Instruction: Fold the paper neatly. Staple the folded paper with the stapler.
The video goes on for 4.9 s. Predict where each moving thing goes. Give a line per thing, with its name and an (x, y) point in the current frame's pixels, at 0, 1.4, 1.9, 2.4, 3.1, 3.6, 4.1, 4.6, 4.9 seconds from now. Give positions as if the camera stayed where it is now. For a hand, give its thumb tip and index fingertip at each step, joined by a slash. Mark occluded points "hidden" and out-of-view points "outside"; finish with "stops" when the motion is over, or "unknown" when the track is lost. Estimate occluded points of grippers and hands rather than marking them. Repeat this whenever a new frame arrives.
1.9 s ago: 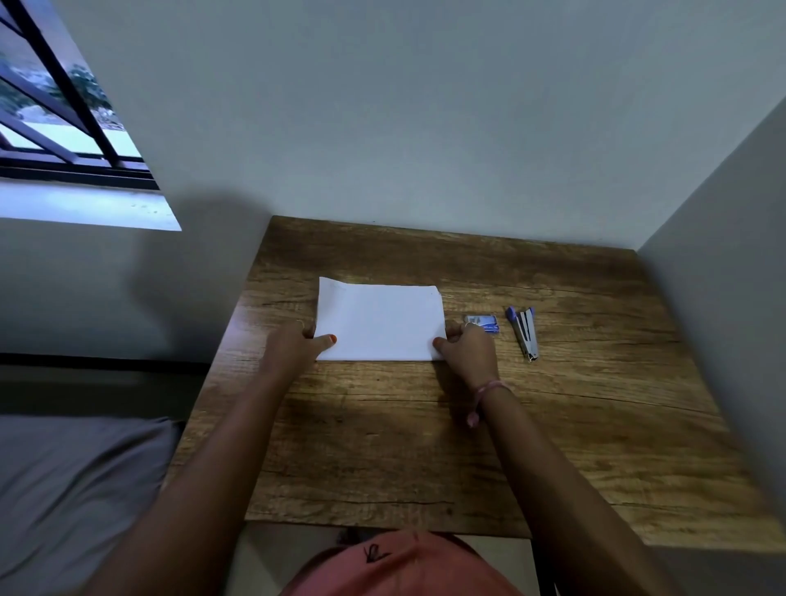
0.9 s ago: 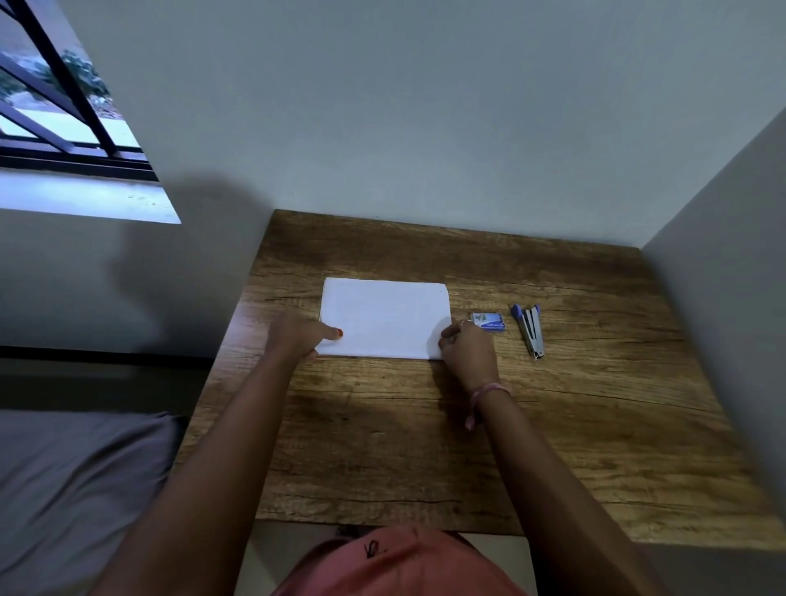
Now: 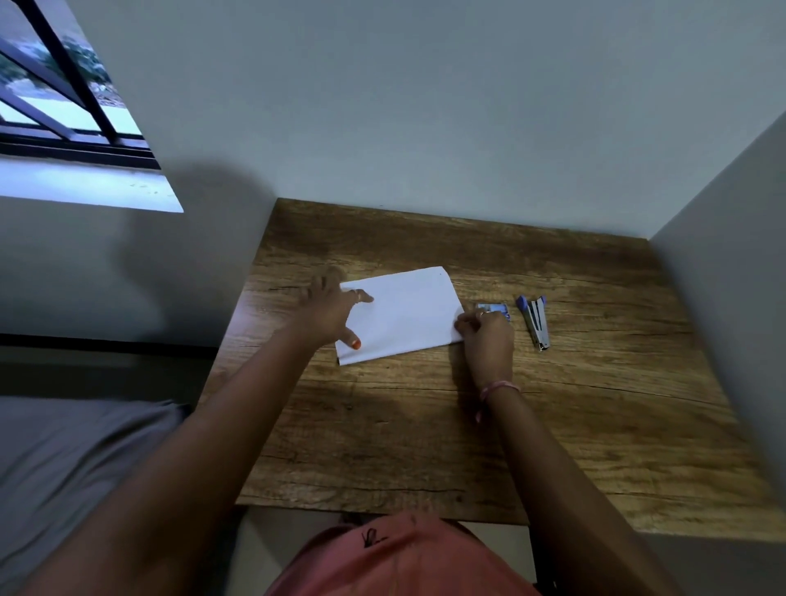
white paper sheets: (397, 315) (398, 313) (397, 314) (398, 314) (399, 311) (446, 256) (458, 219) (516, 197) (552, 189)
silver and blue stapler: (536, 321) (536, 321) (536, 321) (536, 321) (536, 321) (536, 321) (537, 316) (605, 313) (634, 309)
left hand: (357, 342)/(368, 297) (373, 362)/(399, 322) (368, 367)/(396, 322) (351, 368)/(368, 300) (356, 365)/(365, 300) (386, 294)/(382, 261) (436, 269)/(420, 226) (484, 260)/(468, 213) (517, 252)/(499, 203)
right hand: (463, 321)/(462, 316) (419, 339)/(469, 329) (378, 351)/(473, 319) (463, 336)/(491, 336) (448, 327)/(472, 327) (509, 286)/(515, 281) (522, 326)/(538, 318) (589, 320)/(571, 300) (608, 312)/(598, 290)

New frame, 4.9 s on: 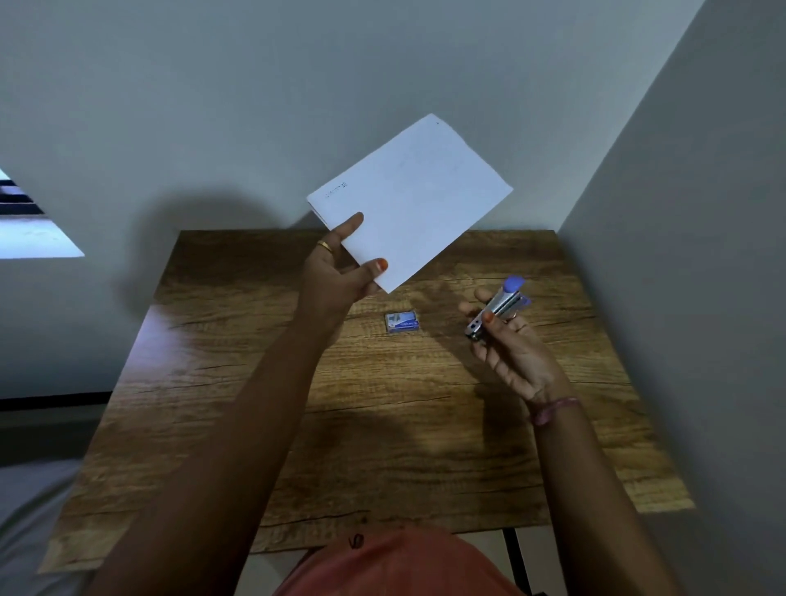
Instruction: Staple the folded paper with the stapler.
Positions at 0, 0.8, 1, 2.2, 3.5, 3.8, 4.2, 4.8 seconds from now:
white paper sheets: (410, 200) (472, 195) (478, 199) (429, 215) (448, 179) (444, 178) (449, 186) (458, 191)
silver and blue stapler: (497, 308) (471, 304) (467, 307) (432, 301) (432, 271) (423, 262) (427, 267) (429, 276)
left hand: (387, 265)/(365, 218) (432, 263)/(422, 212) (436, 264)/(432, 210) (446, 280)/(439, 262) (408, 253)/(417, 245) (445, 262)/(434, 239) (444, 258)/(440, 242) (404, 249)/(406, 241)
right hand: (483, 313)/(476, 292) (468, 270)/(447, 286) (462, 276)/(447, 285) (427, 279)/(421, 271) (439, 251)/(428, 255) (430, 251)/(437, 260) (429, 257)/(443, 269) (426, 260)/(425, 268)

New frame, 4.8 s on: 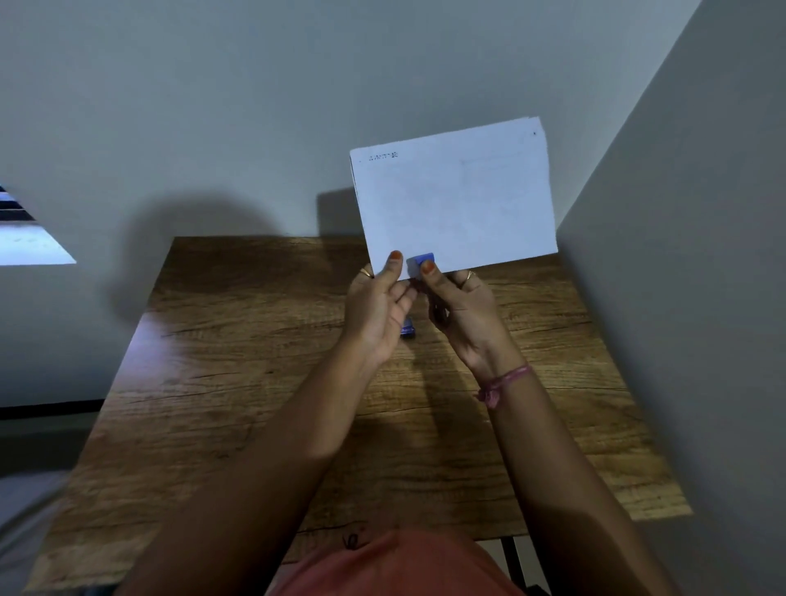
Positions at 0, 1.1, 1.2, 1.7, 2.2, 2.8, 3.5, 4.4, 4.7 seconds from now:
white paper sheets: (456, 199) (429, 215) (429, 204) (409, 257) (411, 249) (432, 231) (443, 226) (434, 237) (444, 240)
silver and blue stapler: (429, 286) (477, 345) stops
left hand: (401, 257)/(404, 248) (386, 272)/(381, 263) (393, 270)/(393, 264) (351, 251)/(358, 243) (348, 228)/(375, 227) (460, 290)/(465, 285) (463, 299)/(471, 290) (424, 281)/(432, 290) (416, 290)/(420, 300)
right hand: (423, 268)/(423, 275) (438, 266)/(436, 269) (447, 258)/(445, 264) (457, 280)/(452, 278) (477, 247)/(465, 228) (507, 235)/(484, 209) (514, 237)/(489, 207) (497, 259)/(473, 239) (487, 258)/(462, 262)

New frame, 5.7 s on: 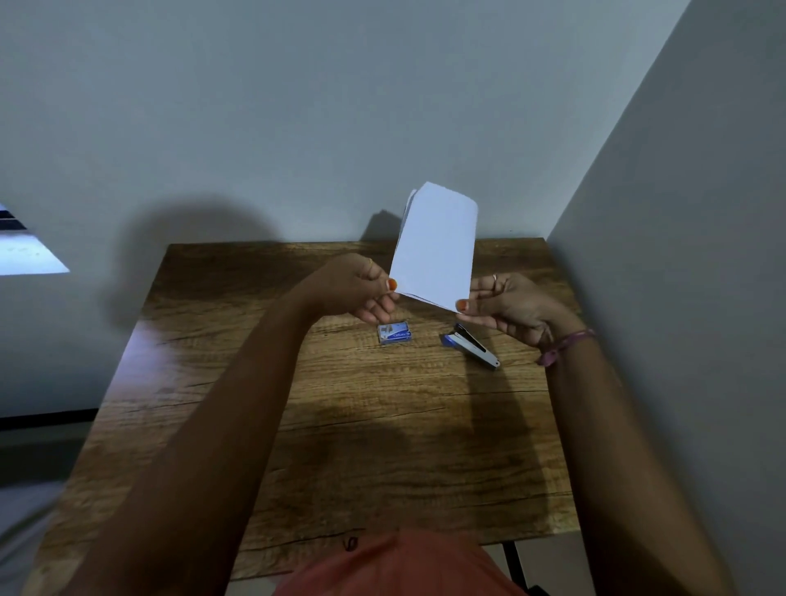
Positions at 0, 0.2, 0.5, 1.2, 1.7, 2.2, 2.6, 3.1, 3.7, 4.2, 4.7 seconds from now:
white paper sheets: (436, 247) (446, 242) (456, 237) (491, 206) (483, 211) (437, 215) (462, 238) (444, 243) (439, 231) (461, 240) (464, 240)
silver and blue stapler: (470, 345) (470, 345) (470, 345) (470, 345) (470, 345) (470, 345) (470, 345) (470, 345) (466, 327) (463, 307) (458, 308)
left hand: (392, 283)/(394, 301) (394, 280)/(397, 296) (400, 278)/(397, 291) (442, 267)/(439, 269) (430, 279)/(425, 272) (398, 275)/(395, 270) (427, 286)/(418, 277) (418, 289)/(412, 260) (415, 284)/(410, 253) (430, 288)/(430, 257) (428, 280)/(398, 261)
right hand: (461, 311)/(450, 295) (464, 309)/(452, 293) (469, 306)/(458, 289) (442, 273)/(447, 273) (459, 272)/(460, 268) (564, 245)/(562, 235) (456, 269)/(459, 280) (472, 274)/(458, 291) (464, 324)/(455, 317) (464, 284)/(447, 292) (455, 288)/(448, 296)

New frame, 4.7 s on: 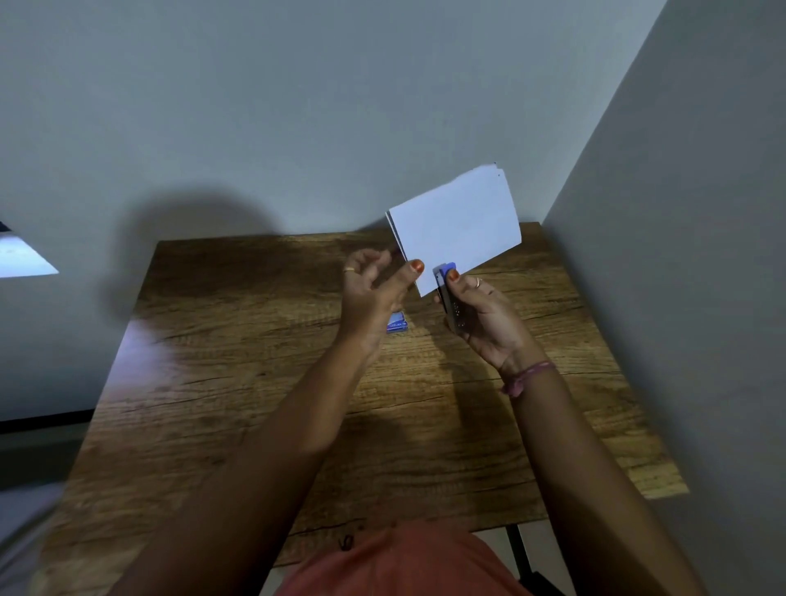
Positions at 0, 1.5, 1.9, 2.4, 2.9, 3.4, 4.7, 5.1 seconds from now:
white paper sheets: (456, 227) (419, 241) (418, 238) (413, 241) (420, 243) (424, 245) (313, 322) (319, 329)
silver and blue stapler: (451, 296) (440, 302) (437, 299) (432, 302) (434, 304) (446, 301) (436, 311) (434, 309)
left hand: (421, 269)/(390, 251) (387, 270)/(391, 263) (388, 264)/(392, 259) (446, 286)/(429, 275) (443, 281)/(427, 269) (388, 269)/(391, 264) (330, 346)/(278, 333) (316, 365)/(279, 343)
right hand: (448, 277)/(441, 284) (436, 278)/(432, 292) (435, 274)/(424, 279) (428, 282)/(416, 281) (427, 282)/(420, 280) (435, 275)/(427, 274) (421, 332)/(451, 307) (439, 342)/(452, 324)

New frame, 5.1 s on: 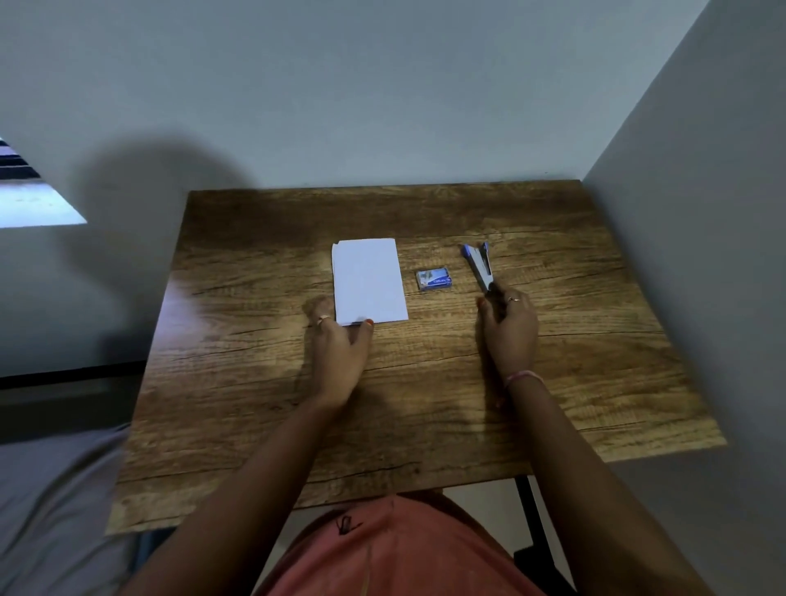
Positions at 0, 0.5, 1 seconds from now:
left hand: (365, 318)/(327, 295) (376, 318)/(349, 287) (380, 319)/(340, 279)

